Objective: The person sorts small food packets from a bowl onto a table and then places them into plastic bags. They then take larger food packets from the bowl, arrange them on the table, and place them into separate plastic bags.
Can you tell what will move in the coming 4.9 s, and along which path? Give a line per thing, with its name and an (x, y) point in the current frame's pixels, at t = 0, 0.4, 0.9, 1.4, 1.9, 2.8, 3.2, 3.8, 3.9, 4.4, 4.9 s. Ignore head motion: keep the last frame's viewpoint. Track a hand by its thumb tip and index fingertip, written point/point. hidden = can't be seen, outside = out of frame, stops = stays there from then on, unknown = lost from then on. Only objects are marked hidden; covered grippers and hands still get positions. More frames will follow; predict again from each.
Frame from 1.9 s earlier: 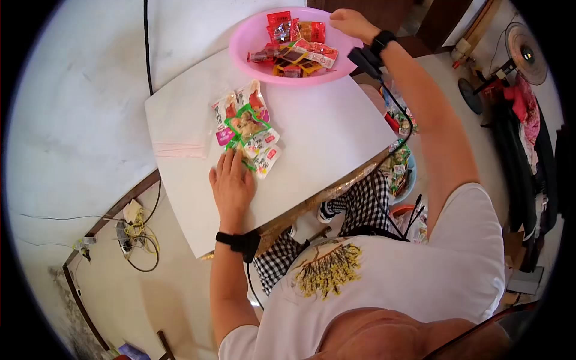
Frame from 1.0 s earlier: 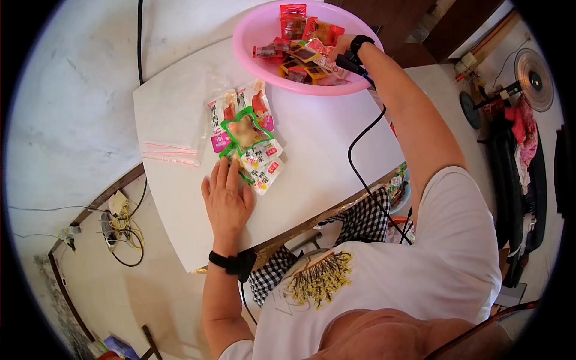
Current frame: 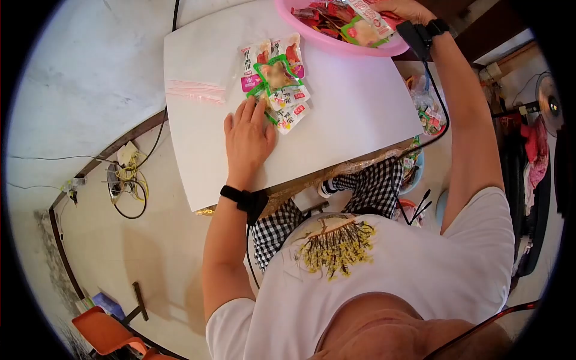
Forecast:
red and white snack packet: (369, 14) (319, 23) (262, 33) (274, 47) (280, 40) stops
light green snack packet: (364, 32) (316, 39) (247, 59) (255, 60) (261, 61) stops
clear zip plastic bag: (198, 65) (198, 65) (198, 65) (198, 65) (198, 65) (198, 65) (211, 66) (224, 73) (245, 89) (329, 135) (365, 129)
left hand: (266, 125)/(261, 101) (267, 125)/(261, 102) (269, 124)/(264, 101) (269, 124)/(264, 102) (270, 130)/(260, 103) (185, 85)/(188, 69) (191, 79)/(190, 78) (189, 87)/(189, 82) (232, 108)/(232, 103) (343, 161)/(341, 161) (354, 153)/(360, 151)
right hand: (367, 6)/outside (321, 22)/(312, 7) (265, 38)/(277, 29) (284, 48)/(281, 25) (351, 127)/(355, 112) (350, 127)/(353, 113) (350, 127)/(353, 113) (351, 126)/(354, 115) (350, 126)/(355, 115) (350, 154)/(348, 155) (382, 152)/(391, 138)

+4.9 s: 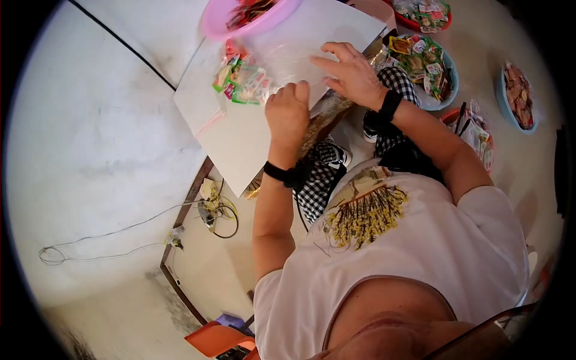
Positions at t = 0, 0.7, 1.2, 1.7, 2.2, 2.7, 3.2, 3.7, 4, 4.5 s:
red and white snack packet: (233, 51) (233, 51) (233, 51) (233, 51) (233, 51) (229, 51) (208, 59) (233, 149) (210, 134) hidden
green-edged snack packet with white label: (247, 78) (242, 77) (236, 85) (214, 114) (213, 129) stops
clear zip plastic bag: (290, 67) (299, 66) (293, 77) (287, 79) (284, 71) (285, 72) (282, 74) (284, 71) (279, 66) (279, 63)
left hand: (300, 91)/(302, 86) (251, 82)/(235, 90) (247, 88)/(232, 93) (221, 113)/(213, 113) (177, 111)/(166, 105) (224, 52)/(210, 59) (210, 62)/(208, 66) (226, 163)/(227, 159) (208, 146)/(209, 145) (216, 99)/(201, 91)
right hand: (330, 73)/(318, 57) (336, 84)/(338, 81) (332, 94)/(333, 90) (321, 93)/(322, 91) (313, 99)/(320, 95) (310, 97)/(314, 93) (312, 98)/(317, 93) (312, 90)/(315, 88) (308, 83)/(313, 82) (307, 84)/(310, 85)

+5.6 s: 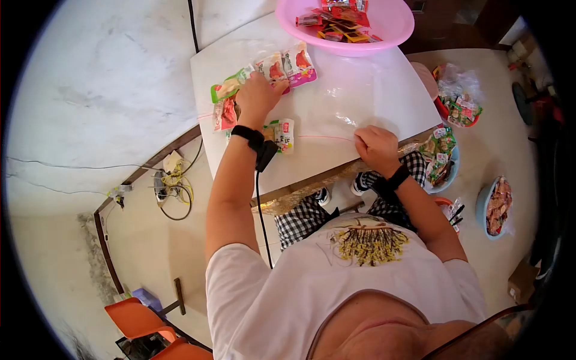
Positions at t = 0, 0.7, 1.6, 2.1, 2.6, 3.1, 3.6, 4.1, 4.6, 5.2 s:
white and magenta snack packet: (273, 71) (263, 111) (338, 153) (331, 118) (340, 140) (331, 113) stops
white and magenta snack packet: (300, 65) (300, 65) (300, 65) (300, 65) (300, 65) (300, 65) (300, 65) (304, 63) (270, 161) (328, 172)
clear zip plastic bag: (340, 101) (340, 103) (348, 142) (337, 138) (333, 149) (336, 129) (337, 127) (335, 127) (339, 146) (334, 145)
left hand: (286, 85)/(257, 81) (254, 119)/(257, 118) (331, 165)/(334, 162) (327, 133)/(320, 121) (340, 194)/(332, 155) (325, 160)/(322, 141) (291, 80)/(275, 78) (308, 64)/(285, 58) (263, 178)/(262, 148) (323, 188)/(328, 173)
right hand: (359, 137)/(361, 138) (357, 136)/(364, 135) (348, 174)/(347, 169) (345, 184)/(347, 179) (347, 174)/(352, 172) (346, 166)/(350, 164) (342, 182)/(348, 176) (351, 178)/(357, 176) (350, 182)/(352, 177) (346, 185)/(346, 179)

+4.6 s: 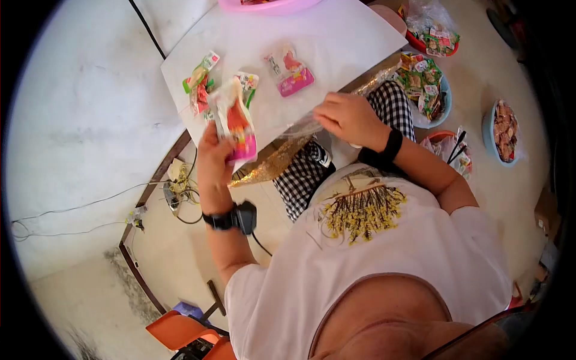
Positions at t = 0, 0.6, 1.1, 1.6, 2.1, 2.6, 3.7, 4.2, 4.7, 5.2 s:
red and white snack packet: (200, 97) (200, 97) (200, 97) (200, 97) (200, 97) (200, 99) (210, 142) stops
green-edged snack packet with white label: (212, 108) (212, 108) (212, 108) (212, 108) (212, 108) (212, 108) (212, 108) (212, 99) (219, 124) (302, 109)
white and magenta snack packet: (235, 121) (295, 115) (312, 65) (317, 55) stops
clear zip plastic bag: (297, 88) (287, 85) (301, 81) (297, 78) (293, 79) (290, 79) (299, 83) (300, 84) (301, 82) (300, 77)
left hand: (234, 139)/(229, 114) (294, 132)/(296, 118) (309, 84)/(300, 70) (311, 78)/(310, 69) (162, 197)/(163, 187) (200, 101)/(194, 110) (211, 153)/(201, 153) (220, 110)/(205, 110) (220, 138)/(217, 127) (301, 122)/(302, 110)

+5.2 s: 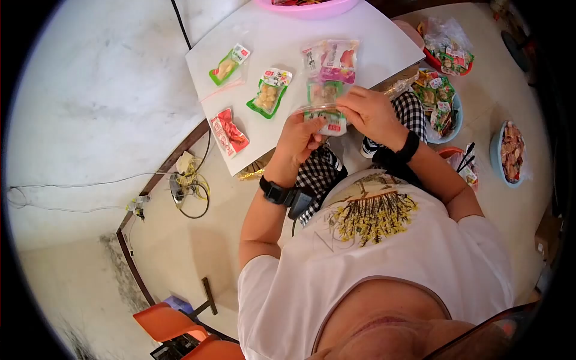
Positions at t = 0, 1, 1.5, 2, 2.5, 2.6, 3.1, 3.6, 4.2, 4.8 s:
green-edged snack packet with white label: (325, 107) (314, 60) stops
green-edged snack packet with white label: (270, 92) (270, 92) (273, 91) (271, 103) (277, 109) (275, 113) (286, 146) (331, 109) (339, 66) (337, 57)
left hand: (323, 119)/(324, 108) (317, 86)/(307, 67) (258, 100)/(248, 94) (274, 116)/(260, 121) (281, 114)/(268, 104) (280, 115)/(266, 104) (286, 152)/(280, 138) (327, 119)/(329, 103) (339, 88)/(337, 76) (330, 115)/(331, 92)
right hand: (342, 111)/(340, 105) (338, 118)/(338, 115) (340, 121)/(340, 117) (344, 122)/(345, 119) (347, 124)/(349, 120) (348, 124)/(350, 120) (351, 117)/(354, 114) (357, 110)/(355, 107) (352, 115)/(349, 111) (352, 111)/(348, 106)

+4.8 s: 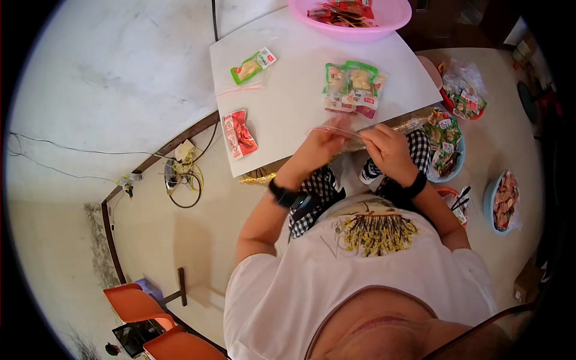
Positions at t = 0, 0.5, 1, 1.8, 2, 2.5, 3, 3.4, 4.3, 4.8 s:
light green snack packet: (252, 67) (252, 67) (251, 64) (406, 130) (449, 129) hidden hidden hidden hidden hidden
green-edged snack packet with white label: (361, 85) (361, 85) (361, 85) (361, 85) (361, 85) (361, 85) (361, 85) (361, 85) (357, 84) (348, 89)
clear zip plastic bag: (350, 101) (348, 103) (348, 105) (349, 111) (349, 111) (349, 111) (349, 106) (348, 98) (350, 74) (339, 82)
left hand: (345, 140)/(350, 118) (199, 89)/(202, 91) (236, 66)/(233, 74) (378, 117)/(383, 105) (353, 122)/(355, 98) (284, 141)/(281, 128) (316, 146)/(322, 138) (310, 122)/(307, 121) (302, 67)/(295, 63) (279, 70)/(280, 68)
right hand: (366, 142)/(364, 136) (361, 148)/(363, 142) (371, 153)/(374, 138) (415, 132)/(410, 122) (457, 128)/(457, 125) (424, 121)/(430, 110) (366, 157)/(363, 152) (383, 127)/(380, 121) (392, 44)/(398, 44) (378, 47)/(382, 51)

